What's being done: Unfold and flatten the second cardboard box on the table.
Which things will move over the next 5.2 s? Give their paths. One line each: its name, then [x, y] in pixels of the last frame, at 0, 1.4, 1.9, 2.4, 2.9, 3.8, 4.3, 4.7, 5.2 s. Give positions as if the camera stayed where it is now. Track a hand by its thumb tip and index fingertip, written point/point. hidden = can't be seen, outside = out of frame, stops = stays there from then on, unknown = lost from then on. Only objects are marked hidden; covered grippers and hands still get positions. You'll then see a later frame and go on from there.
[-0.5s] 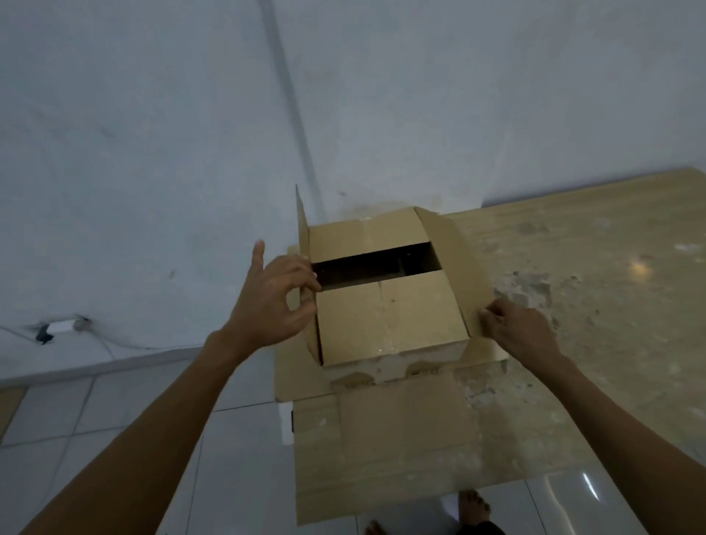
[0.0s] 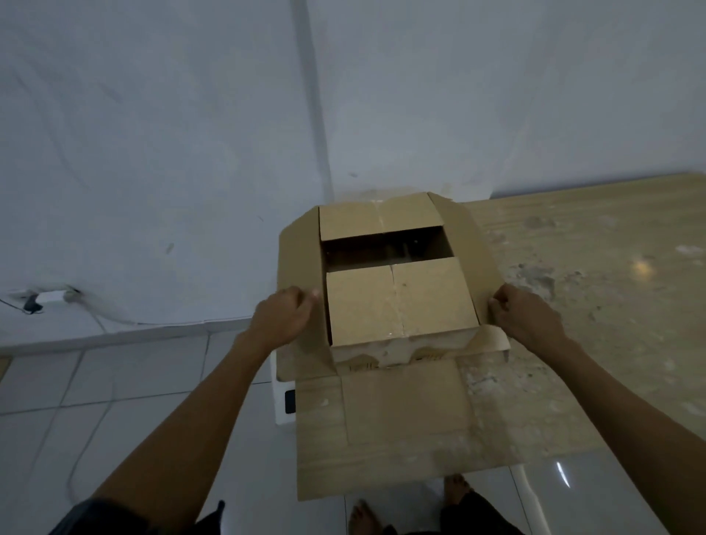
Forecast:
brown PICO cardboard box with white label: [393, 292] [420, 289] [424, 279] [558, 163] [623, 373] [567, 347] [542, 339] stops
left hand: [316, 290]/[305, 295] [440, 406]/[398, 368] [423, 343]/[402, 336] [427, 163]/[395, 187] [489, 386]/[468, 385] [518, 376]/[481, 349] [537, 365]/[491, 344] [502, 325]/[467, 298] [498, 323]/[466, 299]
right hand: [493, 299]/[502, 306] [419, 235]/[412, 220] [441, 169]/[433, 154] outside outside [642, 382]/[625, 342] [596, 371]/[585, 340] [536, 335]/[532, 303] [536, 333]/[531, 303]

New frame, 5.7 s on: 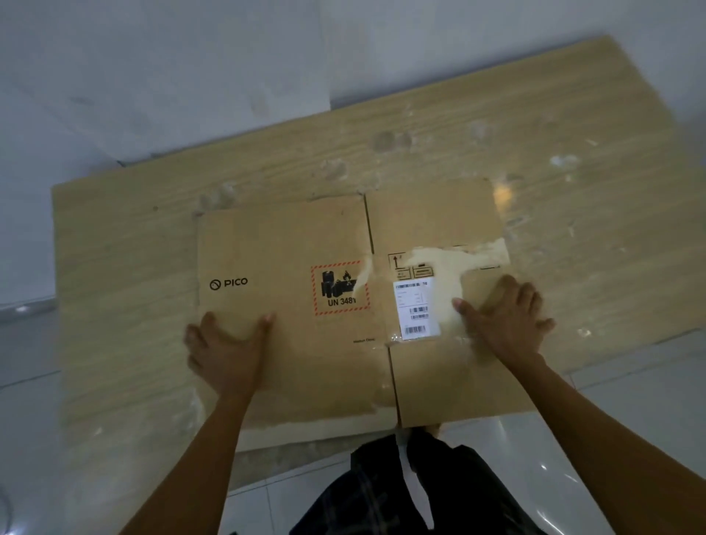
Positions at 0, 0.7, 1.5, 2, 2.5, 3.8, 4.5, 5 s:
brown PICO cardboard box with white label: [359, 308] [478, 315] outside outside outside [646, 254] [652, 244] [643, 246]
left hand: [270, 318]/[212, 317] [346, 277]/[256, 280] outside outside outside [631, 260]/[618, 246] [636, 249]/[622, 245] [639, 268]/[613, 262]
right hand: [458, 302]/[511, 281] [603, 314]/[638, 301] outside outside outside [665, 295]/[657, 294] [654, 274]/[648, 267] [642, 274]/[636, 268]

